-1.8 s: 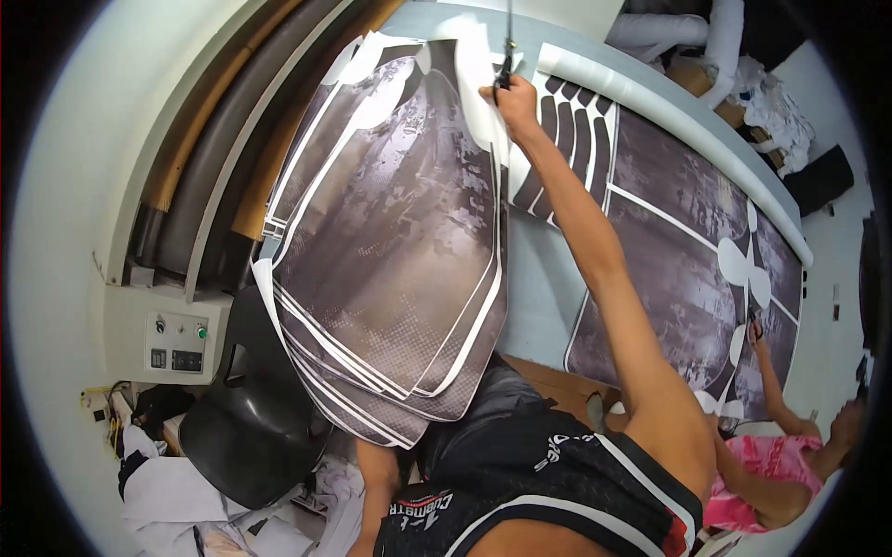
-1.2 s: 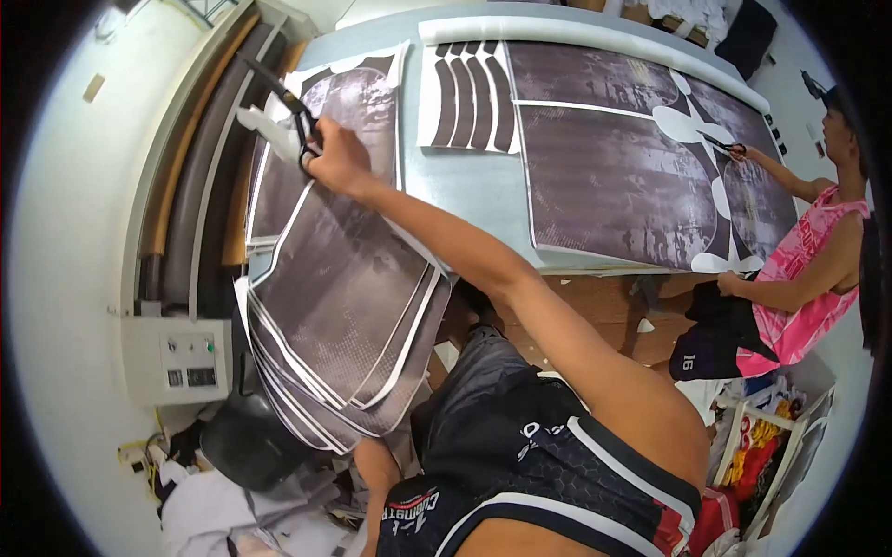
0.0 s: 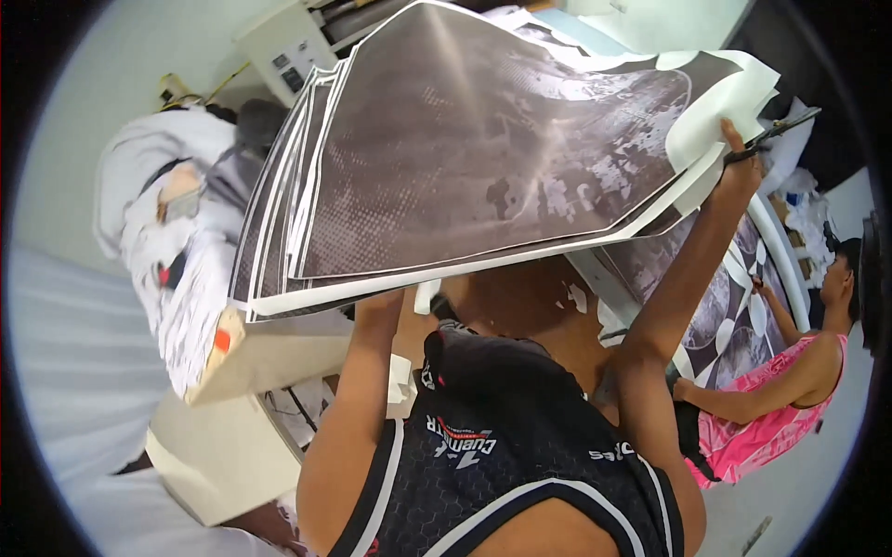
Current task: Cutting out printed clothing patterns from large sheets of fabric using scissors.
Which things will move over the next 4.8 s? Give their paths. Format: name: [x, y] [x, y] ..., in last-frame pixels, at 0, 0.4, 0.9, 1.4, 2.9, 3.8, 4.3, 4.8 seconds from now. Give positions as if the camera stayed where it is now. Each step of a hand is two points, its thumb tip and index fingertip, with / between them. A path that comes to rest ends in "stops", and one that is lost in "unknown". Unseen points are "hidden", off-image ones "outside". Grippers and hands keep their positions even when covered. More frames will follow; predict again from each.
black tailor scissors: [764, 136] [727, 197] [711, 162] [573, 130] [193, 534] outside outside outside
stack of printed shirt panels: [502, 160] [483, 189] [488, 244] [521, 362] [224, 531] [257, 550] stops
left hand: [400, 286]/[397, 264] [413, 285]/[407, 278] [466, 329]/[452, 317] [562, 418]/[544, 424] outside [195, 531]/[192, 529] [189, 522]/[191, 522] [191, 523]/[194, 523]
right hand: [725, 120]/[729, 112] [710, 164]/[713, 154] [693, 144]/[685, 136] [556, 144]/[548, 137] [201, 541]/[204, 539] outside outside outside

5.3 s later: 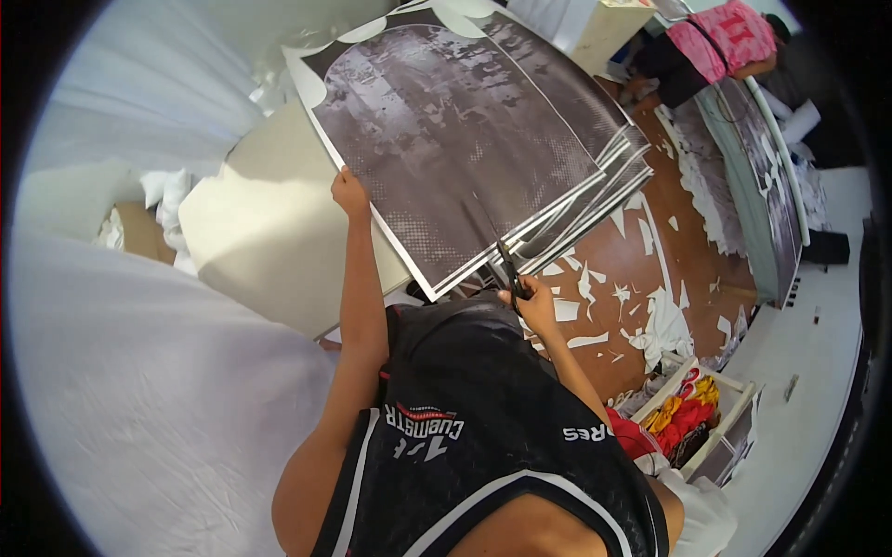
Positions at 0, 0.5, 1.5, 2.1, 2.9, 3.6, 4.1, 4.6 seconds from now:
black tailor scissors: [505, 256] [459, 356] [421, 363] [411, 365] [398, 349] [368, 315] [323, 268] [290, 224]
printed grey shirt panel: [446, 146] [397, 188] [410, 240] [406, 236] [405, 228] [391, 198] [370, 179] [351, 162]
long white offcut strip: hidden hidden hidden hidden hidden [356, 309] [354, 317] [332, 297]
left hand: [346, 167]/[355, 178] [278, 228]/[288, 232] [378, 322]/[387, 325] [377, 327]/[383, 329] [378, 327]/[382, 329] [371, 331]/[378, 334] [368, 338]/[373, 339] [359, 339]/[365, 344]
right hand: [497, 295]/[508, 294] [462, 382]/[476, 374] [420, 382]/[439, 385] [411, 385]/[433, 387] [393, 365]/[416, 372] [359, 327]/[385, 336] [314, 283]/[342, 294] [277, 235]/[302, 241]

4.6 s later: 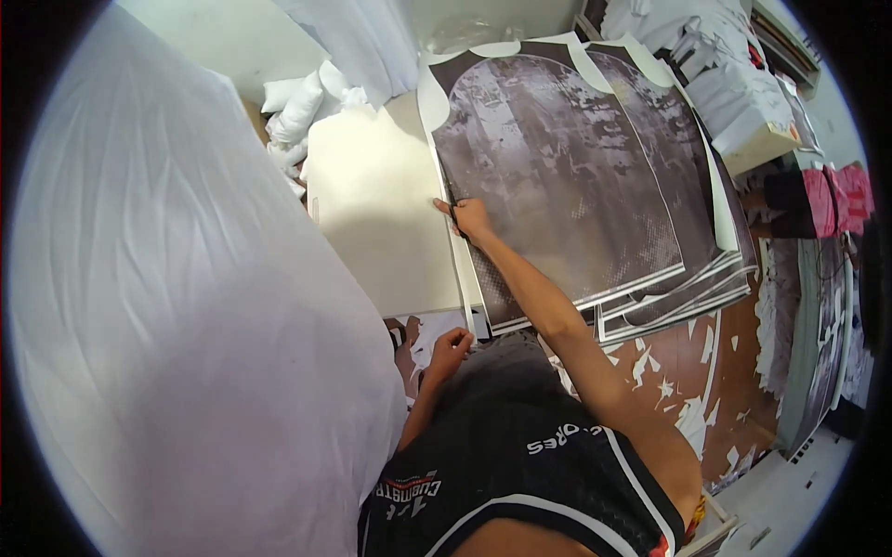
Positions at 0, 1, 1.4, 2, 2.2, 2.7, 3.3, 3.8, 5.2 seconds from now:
black tailor scissors: [452, 199] [579, 239] [634, 177] [500, 357] [513, 384] [520, 388] [518, 384] [518, 387] [495, 314]
long white offcut strip: [463, 285] [426, 212] [470, 260] stops
left hand: [470, 334]/[471, 342] [461, 265]/[447, 239] [511, 338]/[510, 313] [455, 263]/[482, 296] [473, 297]/[490, 340] [505, 302]/[513, 341] [499, 292]/[506, 336] [502, 292]/[509, 338] [447, 243]/[470, 254]
right hand: [434, 203]/[455, 221] [583, 273]/[595, 255] [640, 210]/[650, 196] [512, 408]/[522, 391] [533, 413]/[534, 391] [526, 380]/[529, 376] [532, 371]/[526, 372] [539, 370]/[529, 375] [500, 352]/[506, 348]

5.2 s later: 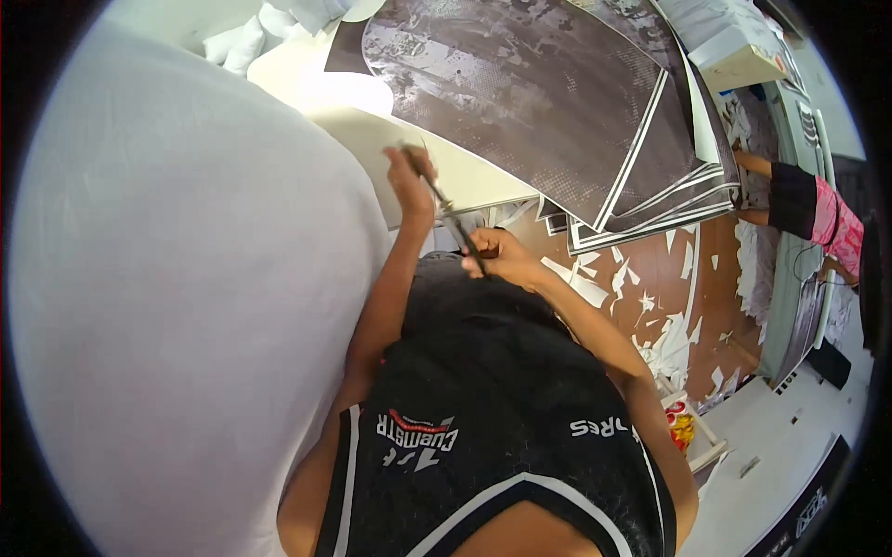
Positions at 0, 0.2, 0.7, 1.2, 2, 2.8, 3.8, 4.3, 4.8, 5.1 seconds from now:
black tailor scissors: [454, 217] [454, 192] [399, 163] [396, 156] [416, 110] [360, 74] [488, 198] [451, 194] [441, 195] [430, 189]
printed grey shirt panel: [516, 91] [516, 91] [516, 91] [499, 84] [488, 65] [473, 39] [467, 36] [465, 51] [463, 60] [461, 59]
long white offcut strip: [429, 167] [429, 167] [384, 134] [365, 105] [355, 110] [373, 130] [406, 192] [405, 196] [412, 204] [411, 203]
left hand: [391, 143]/[419, 153] [394, 141]/[394, 124] [376, 164]/[384, 141] [368, 123]/[364, 110] [374, 119]/[353, 105] [386, 122]/[381, 128] [408, 133]/[399, 114] [390, 174]/[381, 155] [401, 181]/[399, 168] [399, 184]/[399, 172]
right hand: [464, 259]/[472, 254] [449, 219]/[464, 237] [381, 183]/[398, 205] [381, 175]/[403, 196] [419, 127]/[445, 126] [369, 98]/[395, 94] [482, 225]/[506, 234] [453, 218]/[474, 227] [447, 222]/[471, 227] [432, 210]/[453, 215]

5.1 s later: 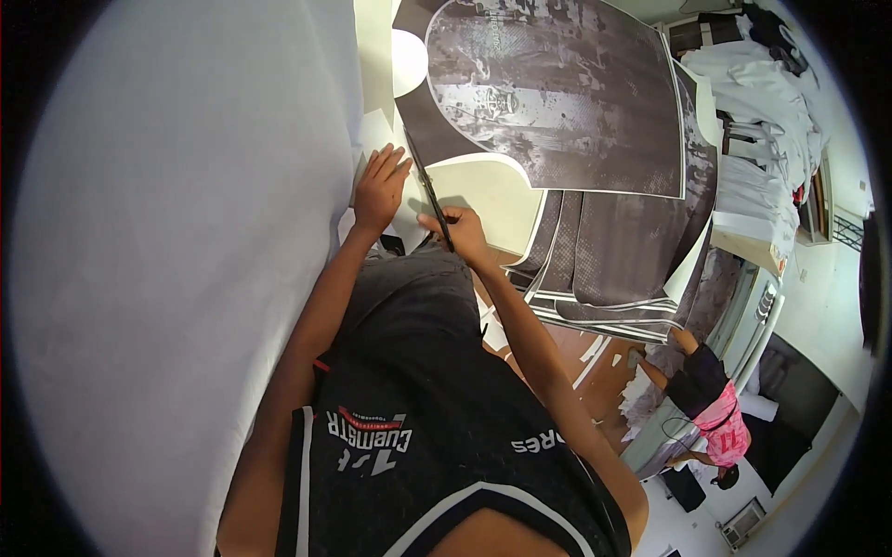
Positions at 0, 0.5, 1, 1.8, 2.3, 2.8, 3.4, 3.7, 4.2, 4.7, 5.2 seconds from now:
black tailor scissors: [431, 195] [437, 190] [364, 135] [369, 117] [364, 134] [379, 113] [371, 99] [366, 96] [381, 109] [417, 126] [438, 110]
printed grey shirt panel: [551, 97] [562, 95] [558, 77] [548, 69] [540, 70] [551, 72] stops
left hand: [403, 172]/[411, 159] [389, 150]/[385, 150] [389, 72]/[407, 58] [401, 70]/[411, 46] [391, 71]/[400, 47] [398, 72]/[407, 51] [401, 62]/[409, 46] [396, 61]/[409, 49] [406, 59]/[409, 38] [409, 71]/[408, 44] [408, 72]/[408, 45]
right hand: [421, 218]/[438, 233] [419, 220]/[441, 235] [334, 142]/[329, 176] [341, 115]/[334, 146] [339, 139]/[337, 173] [354, 110]/[347, 142] [342, 91]/[332, 120] [333, 88]/[326, 116] [351, 112]/[346, 140] [394, 135]/[407, 165] [423, 121]/[443, 148]

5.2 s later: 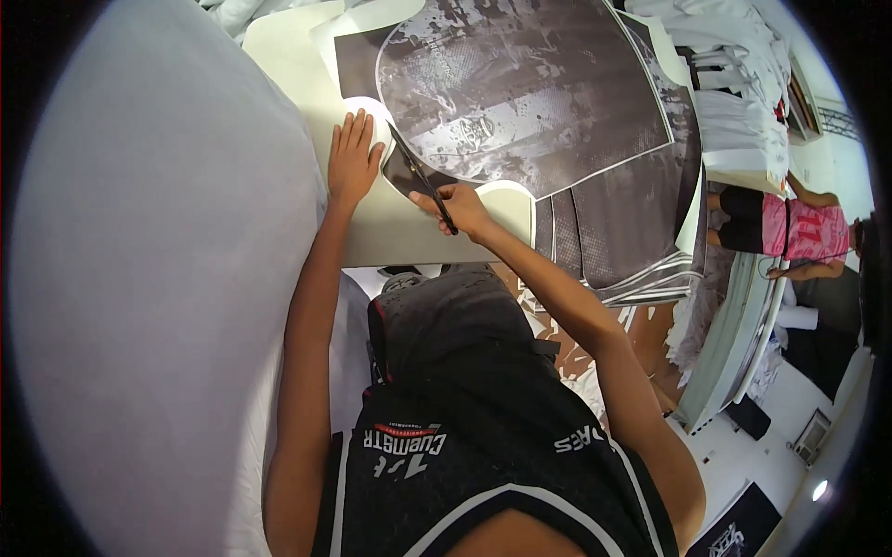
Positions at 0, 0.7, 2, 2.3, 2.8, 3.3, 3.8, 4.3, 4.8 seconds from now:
black tailor scissors: [424, 180] [426, 122] [341, 127] [329, 111] [335, 115] [341, 101] [328, 58] [397, 150] [402, 231]
printed grey shirt panel: [516, 97] [504, 77] [494, 67] [489, 60] [494, 57] [503, 58] [508, 57] [514, 59] [505, 61]
rounded white neckline offcut: [368, 118] [379, 127] [286, 140] [283, 140] [300, 134] [300, 136] [287, 142] [285, 139] [282, 136]
left hand: [380, 142]/[370, 115] [386, 147]/[372, 115] [315, 73]/[323, 52] [313, 71]/[321, 50] [332, 72]/[332, 80] [332, 70]/[332, 79] [316, 88]/[317, 91] [383, 104]/[406, 82] [378, 150]/[392, 131]
right hand: [414, 197]/[440, 214] [436, 145]/[466, 140] [325, 149]/[344, 178] [311, 133]/[329, 160] [317, 140]/[337, 160] [321, 117]/[341, 138] [309, 70]/[326, 91] [370, 185]/[388, 206] [373, 263]/[385, 285]

